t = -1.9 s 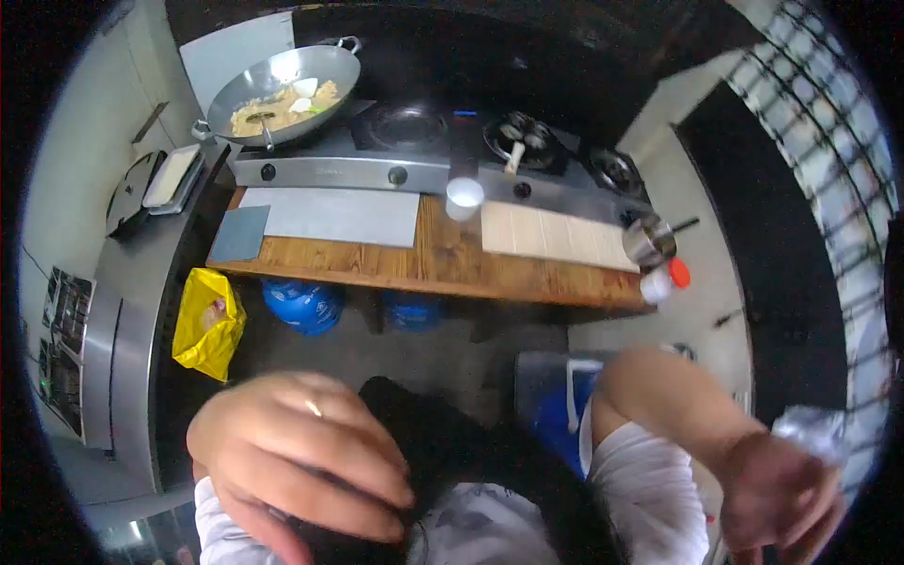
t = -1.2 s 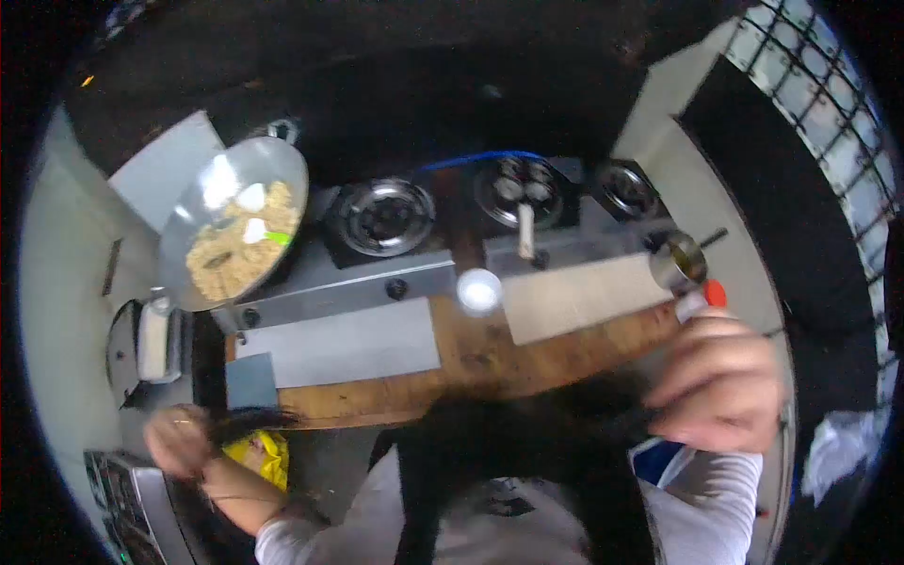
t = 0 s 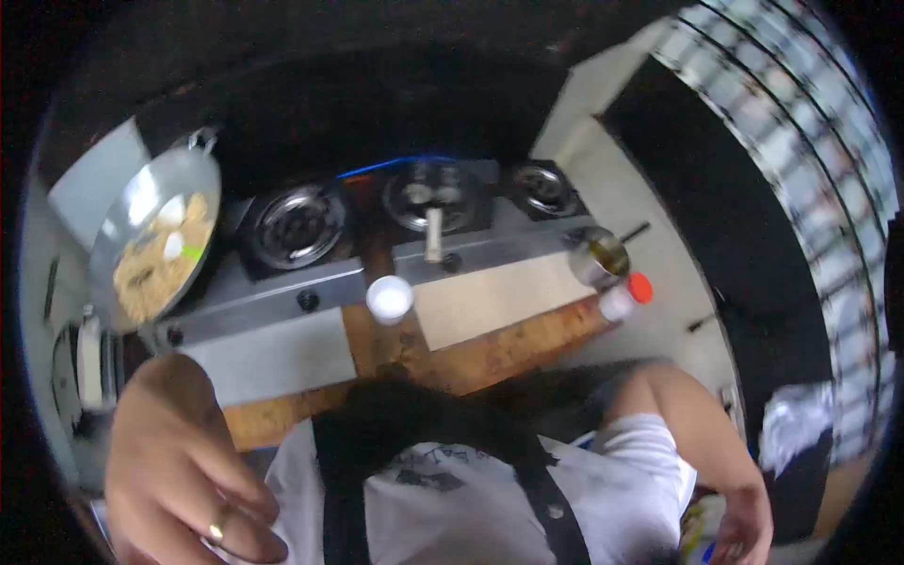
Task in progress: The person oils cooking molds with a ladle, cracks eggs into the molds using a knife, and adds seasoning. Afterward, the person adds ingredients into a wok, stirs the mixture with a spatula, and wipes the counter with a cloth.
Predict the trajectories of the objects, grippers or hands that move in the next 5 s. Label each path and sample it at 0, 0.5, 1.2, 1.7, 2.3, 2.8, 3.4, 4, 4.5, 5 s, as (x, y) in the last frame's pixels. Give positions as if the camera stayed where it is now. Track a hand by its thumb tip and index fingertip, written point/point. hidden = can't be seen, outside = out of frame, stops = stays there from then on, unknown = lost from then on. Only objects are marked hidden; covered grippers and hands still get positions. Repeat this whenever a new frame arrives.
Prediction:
left hand: outside (435, 365)/(453, 359) (445, 232)/(446, 241) (442, 237)/(437, 245) (446, 237)/(446, 250) (445, 235)/(443, 244) (443, 234)/(439, 242) (444, 235)/(444, 248) (440, 236)/(437, 245) (439, 236)/(435, 245)
right hand: outside (465, 271)/(465, 275) (443, 265)/(446, 270) (448, 268)/(453, 261) (442, 262)/(444, 268) (446, 263)/(454, 266) (448, 268)/(454, 259) (443, 262)/(448, 265) (441, 273)/(444, 271) (445, 268)/(451, 265)

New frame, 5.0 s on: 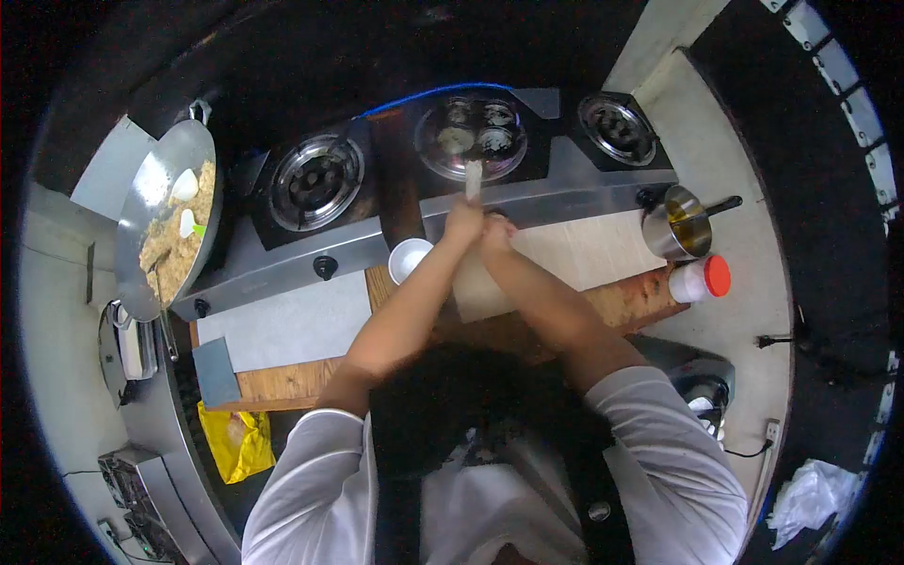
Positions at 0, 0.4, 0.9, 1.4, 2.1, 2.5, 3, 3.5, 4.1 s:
steel pot of oil: (677, 226) (677, 226) (677, 226) (677, 226) (677, 226) (684, 225) (676, 230) (653, 240) (509, 163)
black-handled ladle: (702, 213) (702, 213) (702, 213) (702, 213) (702, 213) (702, 213) (702, 213) (678, 230) (542, 146)
left hand: (476, 192)/(473, 200) (478, 191)/(479, 204) (478, 191)/(481, 210) (477, 191)/(479, 203) (530, 189)/(514, 161) (679, 224)/(665, 221) (670, 233)/(669, 234) (640, 253)/(639, 249) (469, 204)/(473, 205)
right hand: (487, 226)/(495, 221) (482, 221)/(486, 224) (482, 222)/(489, 229) (483, 223)/(489, 227) (557, 224)/(557, 226) (716, 247)/(714, 243) (721, 248)/(720, 248) (717, 215)/(729, 217) (587, 126)/(595, 98)

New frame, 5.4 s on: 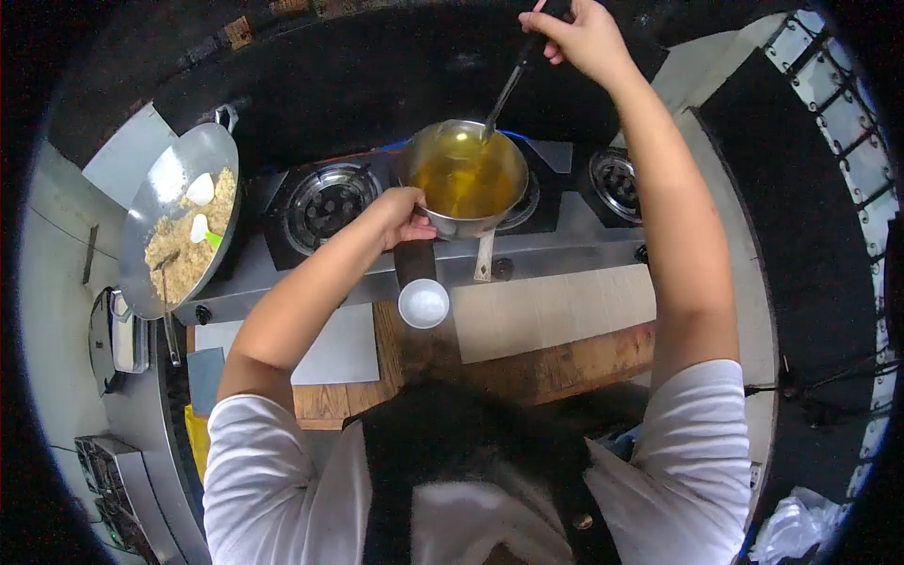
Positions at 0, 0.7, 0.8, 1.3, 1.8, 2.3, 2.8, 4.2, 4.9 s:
steel pot of oil: (465, 178) (416, 187) (409, 192) (402, 209) (403, 213) (397, 210) (388, 221) (397, 228) (403, 224)
black-handled ladle: (506, 92) (528, 90) (522, 99) (511, 121) (519, 114) (559, 127) (576, 131) (577, 176) (572, 192)
left hand: (424, 197)/(428, 201) (381, 213)/(386, 217) (376, 221)/(380, 225) (371, 241)/(376, 245) (372, 245)/(375, 245) (372, 249)/(377, 249) (367, 257)/(372, 259) (376, 263)/(382, 267) (380, 261)/(384, 266)
right hand: (528, 16)/(546, 16) (543, 35)/(558, 37) (535, 49)/(550, 52) (518, 89)/(534, 85) (533, 80)/(548, 81) (575, 100)/(590, 101) (596, 110)/(612, 111) (604, 182)/(620, 180) (592, 223)/(611, 221)

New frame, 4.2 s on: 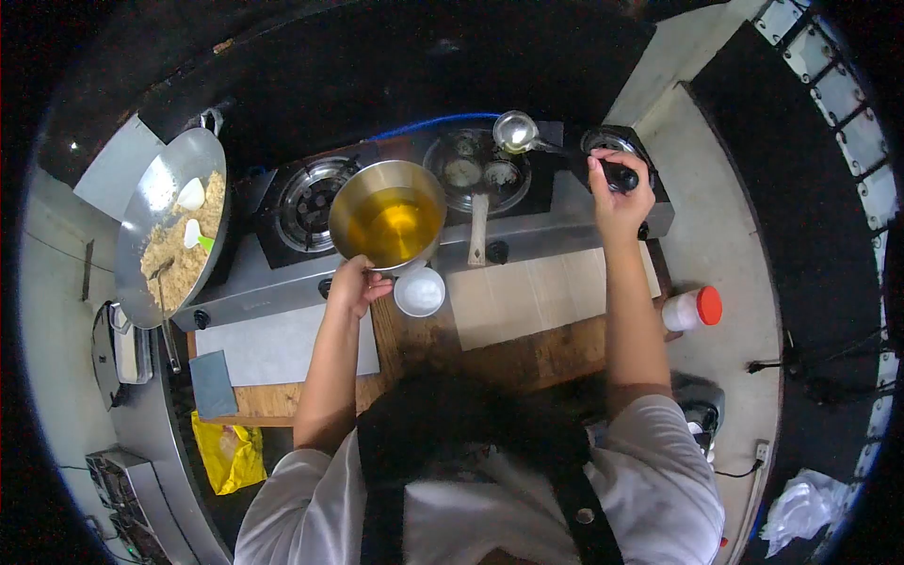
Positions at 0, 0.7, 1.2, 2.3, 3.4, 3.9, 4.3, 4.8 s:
steel pot of oil: (387, 218) (393, 213) (411, 195) (641, 267) (675, 258) stops
black-handled ladle: (565, 153) (561, 168) (549, 169) (658, 268) (708, 269) stops
left hand: (367, 253)/(373, 258) (370, 252)/(375, 256) (374, 223)/(378, 229) (620, 271)/(619, 274) (676, 261)/(674, 265) (573, 383)/(580, 376) (552, 434)/(565, 422) outside
right hand: (592, 156)/(609, 154) (583, 199)/(602, 196) (602, 156)/(609, 162) (692, 261)/(695, 261) (699, 288)/(701, 285) (642, 297)/(640, 293) (579, 428)/(577, 427) outside

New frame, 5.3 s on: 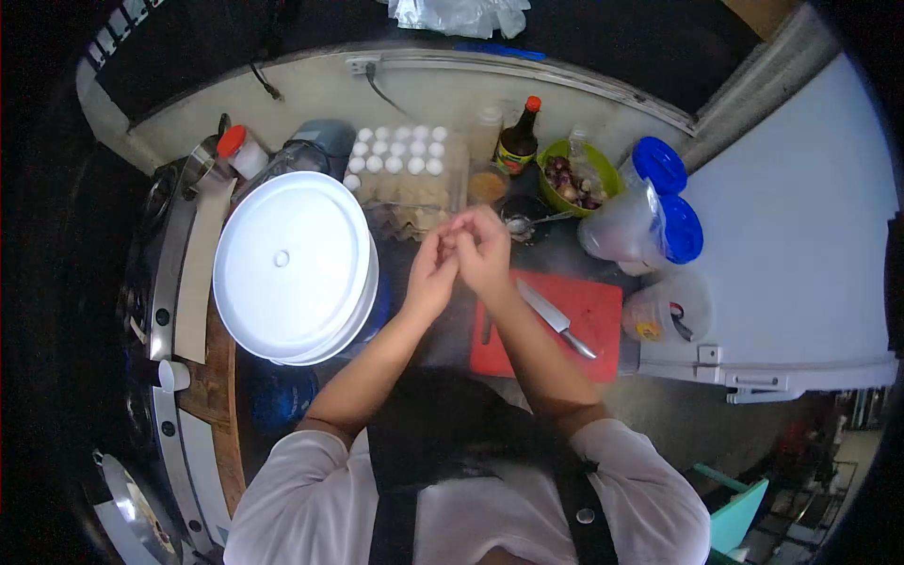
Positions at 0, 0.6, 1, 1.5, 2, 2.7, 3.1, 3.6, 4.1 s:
white egg: (352, 182) (352, 182) (346, 181) (424, 216) (419, 248) (445, 272) (490, 307) (491, 334) (274, 435)
white egg: (435, 167) (435, 167) (435, 167) (435, 167) (434, 164) (471, 239) (512, 284) (509, 303) (274, 369)
steel kitchen knife: (554, 316) (554, 316) (554, 316) (554, 316) (554, 316) (552, 313) (550, 312) (554, 312) (335, 312)
left hand: (454, 247)/(455, 225) (419, 250)/(419, 243) (419, 257)/(423, 252) (398, 230)/(414, 225) (402, 228)/(413, 226) (441, 232)/(464, 243) (508, 277)/(516, 279) (504, 303)/(513, 298) (241, 416)/(244, 385)
right hand: (461, 227)/(460, 224) (362, 173)/(353, 171) (348, 170)/(347, 169) (423, 219)/(424, 198) (432, 162)/(430, 151) (472, 242)/(476, 215) (557, 319)/(570, 300) (565, 336)/(567, 321) (339, 405)/(329, 385)

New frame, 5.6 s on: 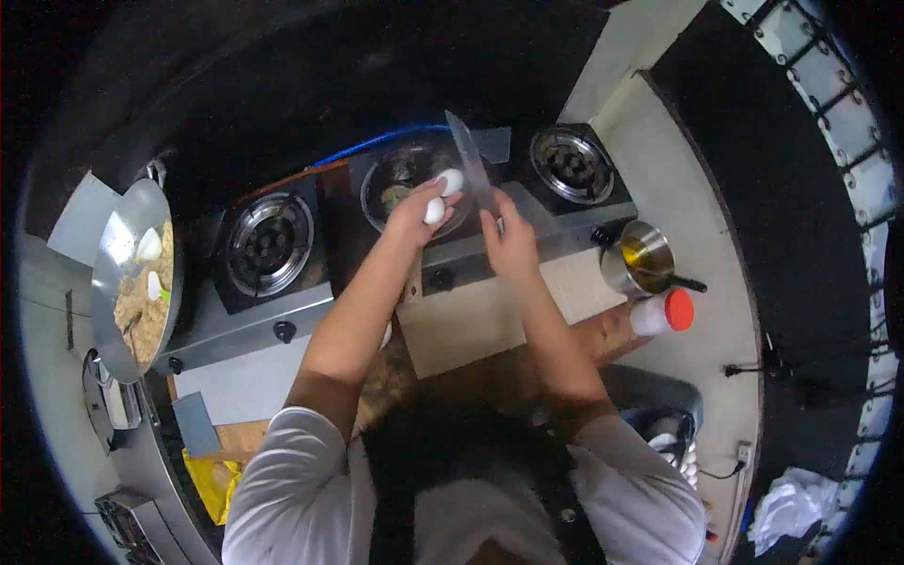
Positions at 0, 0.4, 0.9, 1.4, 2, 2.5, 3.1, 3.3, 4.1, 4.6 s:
white egg: (434, 212) (433, 175) (430, 174) (426, 174) hidden hidden hidden hidden (252, 408) (240, 527)
white egg: (449, 182) (445, 149) (442, 147) (440, 148) (438, 148) (441, 148) (445, 145) (440, 147) (243, 379) (224, 515)
steel kitchen knife: (472, 167) (454, 137) (457, 125) (461, 115) (441, 111) (440, 115) (437, 115) (459, 106) (220, 344) (195, 507)
left hand: (441, 174)/(444, 172) (439, 141)/(442, 142) (435, 141)/(437, 143) (432, 141)/(435, 143) (436, 146)/(431, 142) (440, 152)/(434, 141) (433, 152)/(436, 137) (427, 153)/(427, 144) (233, 392)/(236, 373) (223, 523)/(222, 512)
right hand: (490, 211)/(496, 188) (474, 168)/(477, 159) (473, 159)/(476, 153) (466, 145)/(474, 144) (443, 148)/(453, 132) (443, 152)/(454, 134) (455, 152)/(460, 131) (451, 149)/(461, 132) (246, 391)/(245, 370) (215, 519)/(212, 510)

